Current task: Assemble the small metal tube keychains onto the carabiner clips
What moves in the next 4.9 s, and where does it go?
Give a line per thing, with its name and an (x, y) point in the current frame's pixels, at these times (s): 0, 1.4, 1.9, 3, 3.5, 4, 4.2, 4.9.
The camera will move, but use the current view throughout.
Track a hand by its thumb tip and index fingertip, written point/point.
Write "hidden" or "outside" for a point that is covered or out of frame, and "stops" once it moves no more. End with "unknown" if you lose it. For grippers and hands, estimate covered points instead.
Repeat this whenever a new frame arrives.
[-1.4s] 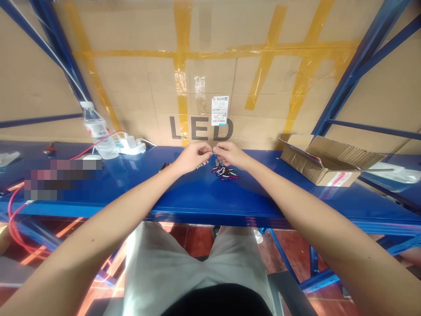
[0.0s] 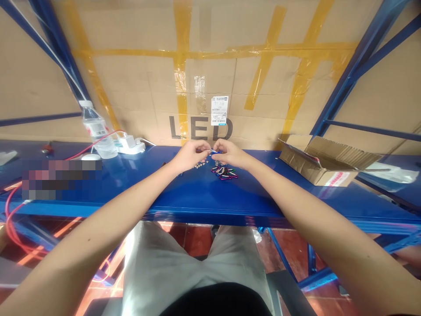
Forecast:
right hand: (209, 156)/(216, 153) (212, 159)/(216, 153) (209, 153)/(216, 158) (209, 156)/(217, 158) (210, 155)/(215, 160) (211, 159)/(216, 158) (213, 160)/(217, 151) (211, 146)/(221, 147)

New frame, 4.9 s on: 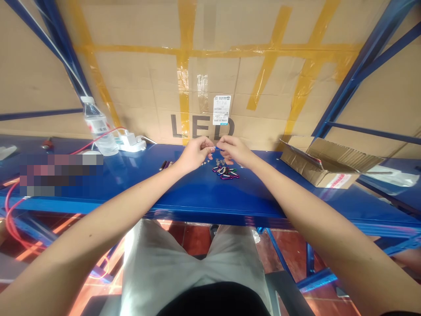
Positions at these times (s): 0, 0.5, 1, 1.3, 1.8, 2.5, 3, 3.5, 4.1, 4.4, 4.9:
blue metal tube flashlight: (217, 147) (218, 148) (220, 148) (218, 147) (219, 148) (218, 150) (224, 155) (220, 150) (222, 155) (221, 151) (218, 150)
left hand: (214, 149)/(213, 150) (213, 150)/(211, 150) (211, 149)/(210, 150) (210, 149)/(209, 149) (211, 148)/(210, 149) (212, 150)/(211, 153) (212, 156)/(213, 162) (213, 151)/(214, 148) unknown
right hand: (213, 145)/(222, 147) (214, 150)/(220, 150) (217, 154)/(222, 146) (218, 148)/(222, 146) (218, 152)/(221, 147) (215, 149)/(222, 155) (220, 156)/(227, 157) (217, 148)/(223, 153) (218, 153)/(222, 156) (218, 150)/(223, 153) (215, 146)/(222, 154)

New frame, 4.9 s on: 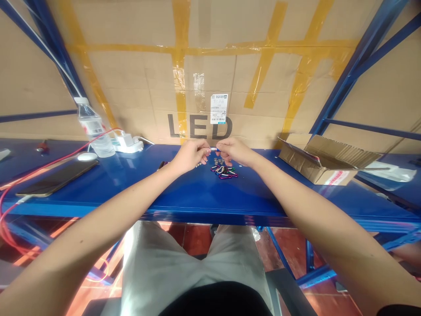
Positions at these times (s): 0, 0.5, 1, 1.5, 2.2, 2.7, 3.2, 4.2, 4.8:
blue metal tube flashlight: (216, 149) (217, 151) (220, 144) (224, 151) (222, 154) (222, 154) (221, 153) (216, 146) (215, 146)
carabiner clip with chain and end cap: hidden hidden hidden hidden hidden (218, 169) (213, 168) (207, 150) (208, 150)
left hand: (211, 150)/(209, 154) (209, 150)/(208, 155) (213, 159)/(213, 164) (217, 171)/(219, 172) (217, 173)/(218, 174) (219, 173)/(215, 175) (215, 175)/(215, 169) (209, 146)/(210, 149) (210, 146)/(210, 147)
right hand: (212, 146)/(220, 153) (215, 148)/(219, 151) (216, 147)/(222, 149) (219, 156)/(222, 155) (214, 159)/(220, 157) (217, 161)/(220, 160) (217, 157)/(219, 156) (207, 151)/(214, 154) (207, 149)/(212, 153)

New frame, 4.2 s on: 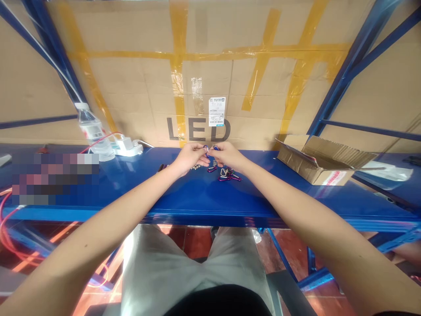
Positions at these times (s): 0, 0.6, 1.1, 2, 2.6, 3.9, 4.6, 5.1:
blue metal tube flashlight: (214, 148) (214, 148) (215, 147) (217, 148) (217, 147) (207, 152) (209, 151) (217, 146)
left hand: (208, 149)/(209, 152) (208, 149)/(209, 150) (204, 149)/(208, 143) (210, 156)/(214, 156) (209, 155)/(211, 158) (202, 146)/(199, 156) (202, 150)/(201, 158) (206, 151)/(206, 154)
right hand: (206, 153)/(213, 157) (206, 152)/(211, 156) (208, 152)/(212, 152) (210, 152)/(214, 153) (207, 150)/(214, 151) (206, 155)/(207, 157) (209, 154)/(211, 156) (209, 149)/(212, 145)

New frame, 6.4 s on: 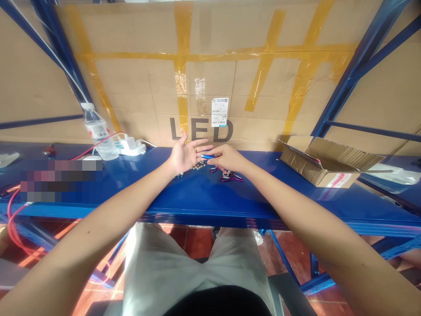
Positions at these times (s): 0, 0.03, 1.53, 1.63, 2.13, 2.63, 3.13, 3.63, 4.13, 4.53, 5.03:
left hand: (187, 128)/(210, 140) (187, 128)/(210, 140) (190, 129)/(213, 142) (189, 129)/(213, 141) (190, 130)/(212, 142) (190, 130)/(213, 141) (190, 130)/(212, 142) (188, 129)/(212, 142) (188, 130)/(212, 142) (190, 130)/(212, 142) (211, 151)/(210, 150)
right hand: (207, 162)/(201, 160) (207, 162)/(201, 161) (210, 158)/(198, 154) (210, 158)/(198, 154) (209, 157)/(198, 152) (208, 158)/(198, 152) (209, 158)/(197, 155) (210, 156)/(199, 151) (209, 156)/(199, 151) (209, 156)/(198, 152) (211, 155)/(211, 150)

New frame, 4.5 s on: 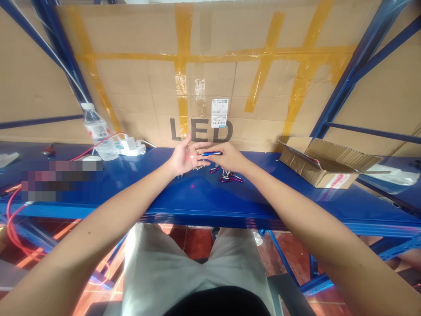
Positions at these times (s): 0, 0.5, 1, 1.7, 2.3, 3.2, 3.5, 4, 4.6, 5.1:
blue metal tube flashlight: (210, 154) (213, 152) (207, 153) (200, 154) (197, 158) (198, 158) hidden hidden hidden hidden
carabiner clip with chain and end cap: hidden hidden (217, 154) (210, 155) (208, 158) (208, 157) hidden hidden hidden hidden
purple metal tube flashlight: hidden hidden hidden hidden (181, 170) (180, 169) (205, 151) (220, 146) (216, 150) (218, 151)
left hand: (190, 131)/(212, 143) (211, 151)/(210, 150) (205, 154)/(202, 155) (196, 154)/(196, 154) (190, 155)/(191, 154) (189, 172)/(194, 161) (208, 160)/(210, 144) (206, 161)/(210, 163) (207, 166)/(208, 168) (206, 166)/(208, 168)
right hand: (209, 156)/(198, 152) (211, 155)/(211, 150) (217, 154)/(216, 153) (214, 156)/(210, 157) (213, 154)/(213, 160) (220, 153)/(222, 160) (209, 150)/(208, 155) (216, 151)/(214, 148) (212, 155)/(210, 152) (215, 156)/(213, 153)

